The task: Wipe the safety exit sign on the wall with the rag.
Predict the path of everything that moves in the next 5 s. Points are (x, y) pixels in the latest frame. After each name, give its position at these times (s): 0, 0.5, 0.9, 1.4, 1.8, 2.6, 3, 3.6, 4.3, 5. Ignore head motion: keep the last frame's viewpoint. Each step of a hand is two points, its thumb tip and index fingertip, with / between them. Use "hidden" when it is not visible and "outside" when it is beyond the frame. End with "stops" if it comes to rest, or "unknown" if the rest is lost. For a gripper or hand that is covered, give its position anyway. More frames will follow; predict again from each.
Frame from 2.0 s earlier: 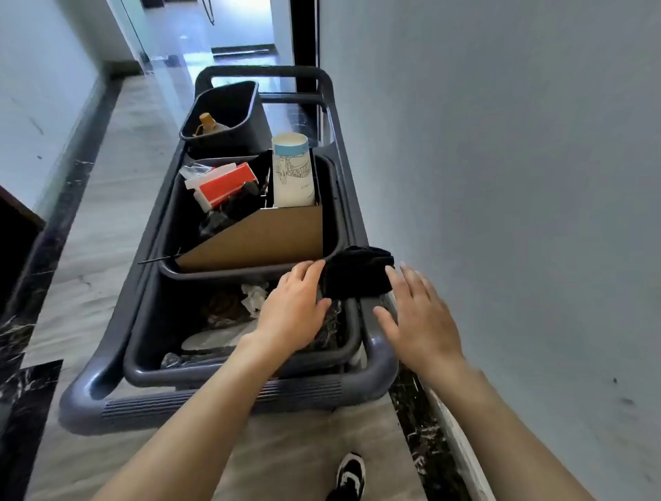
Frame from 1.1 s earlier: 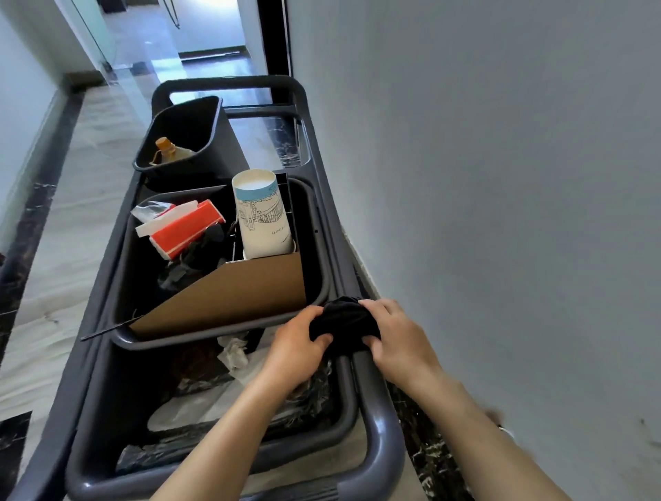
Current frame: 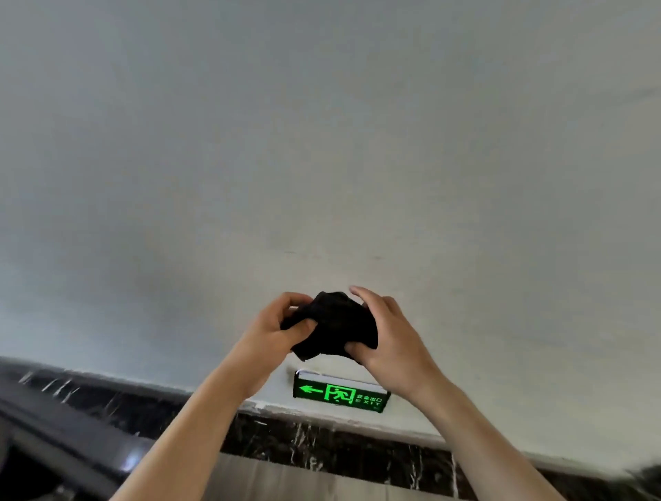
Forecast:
black rag: (330, 324) (405, 328) (386, 343) (341, 392) (339, 408) (309, 378) (301, 383) (319, 384) (370, 393) (367, 410)
left hand: (309, 323)/(316, 308) (389, 325)/(398, 314) (379, 339)/(378, 330) (326, 367)/(334, 371) (327, 349)/(328, 334) (334, 330)/(339, 314) stops
right hand: (346, 345)/(347, 289) (410, 344)/(410, 294) (384, 354)/(388, 323) (338, 399)/(343, 382) (337, 415)/(340, 403) (319, 382)/(314, 369) (308, 396)/(307, 376) (330, 396)/(327, 380) (375, 412)/(374, 387) (369, 420)/(367, 402)

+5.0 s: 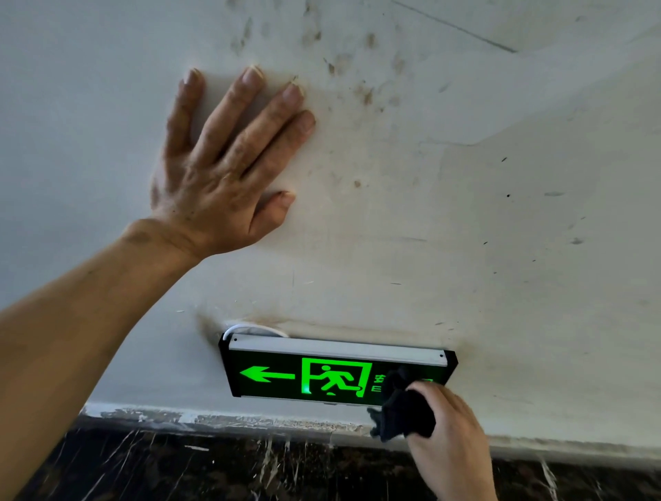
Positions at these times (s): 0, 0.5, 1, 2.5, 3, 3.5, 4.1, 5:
black rag: (403, 410) (463, 395) (448, 373) hidden hidden (225, 422) (342, 423) (320, 375)
right hand: (410, 434)/(401, 390) (450, 405)/(485, 374) (435, 393)/(462, 353) unknown

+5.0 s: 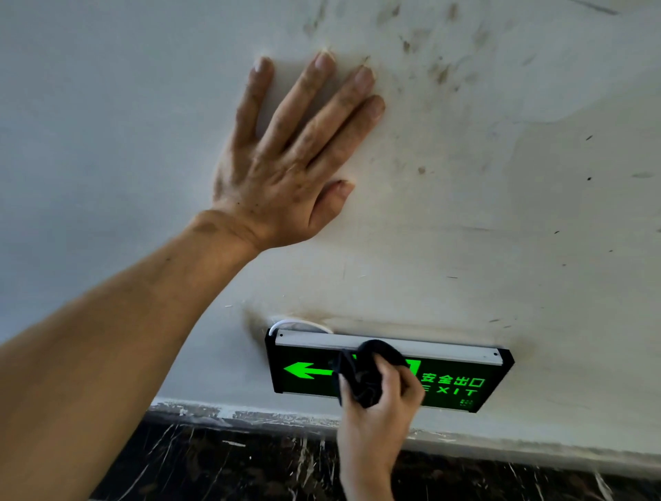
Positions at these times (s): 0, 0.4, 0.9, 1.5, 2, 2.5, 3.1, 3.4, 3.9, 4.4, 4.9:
black rag: (367, 372) (277, 363) (284, 390) (409, 407) (455, 407) (449, 391) (356, 408) (239, 351) (193, 308) (259, 368) (265, 398)
left hand: (348, 164)/(364, 86) (350, 163)/(364, 87) (348, 161)/(360, 85) (347, 164)/(361, 82) (344, 165)/(358, 84) (340, 173)/(356, 84) (354, 388)/(371, 354) (228, 341)/(246, 319) (210, 333)/(174, 286) (260, 374)/(274, 351) (255, 403)/(263, 409)
right hand: (337, 381)/(367, 356) (261, 380)/(278, 343) (276, 406)/(292, 375) (402, 410)/(432, 396) (452, 398)/(478, 391) (452, 380)/(476, 368) (348, 396)/(359, 338) (393, 207)/(422, 139) (373, 166)/(391, 85) stops

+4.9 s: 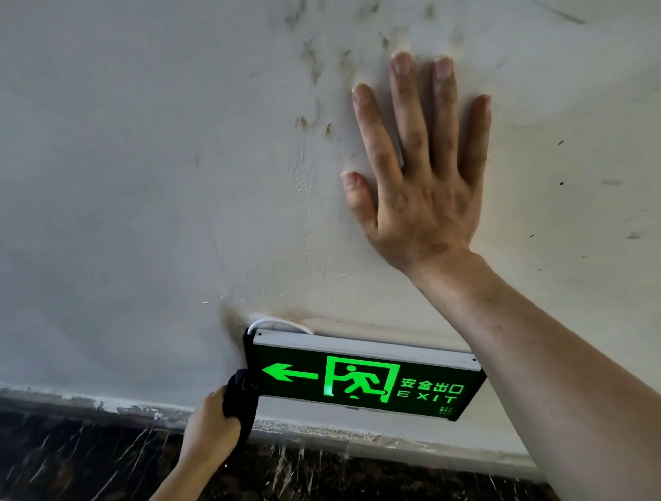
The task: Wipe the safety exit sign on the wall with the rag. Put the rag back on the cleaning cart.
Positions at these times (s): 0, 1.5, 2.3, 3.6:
black rag: (242, 401) (410, 250) hidden hidden
left hand: (231, 406)/(239, 412) (332, 237)/(395, 168) unknown
right hand: (352, 160)/(371, 83) (492, 187)/(485, 177) unknown

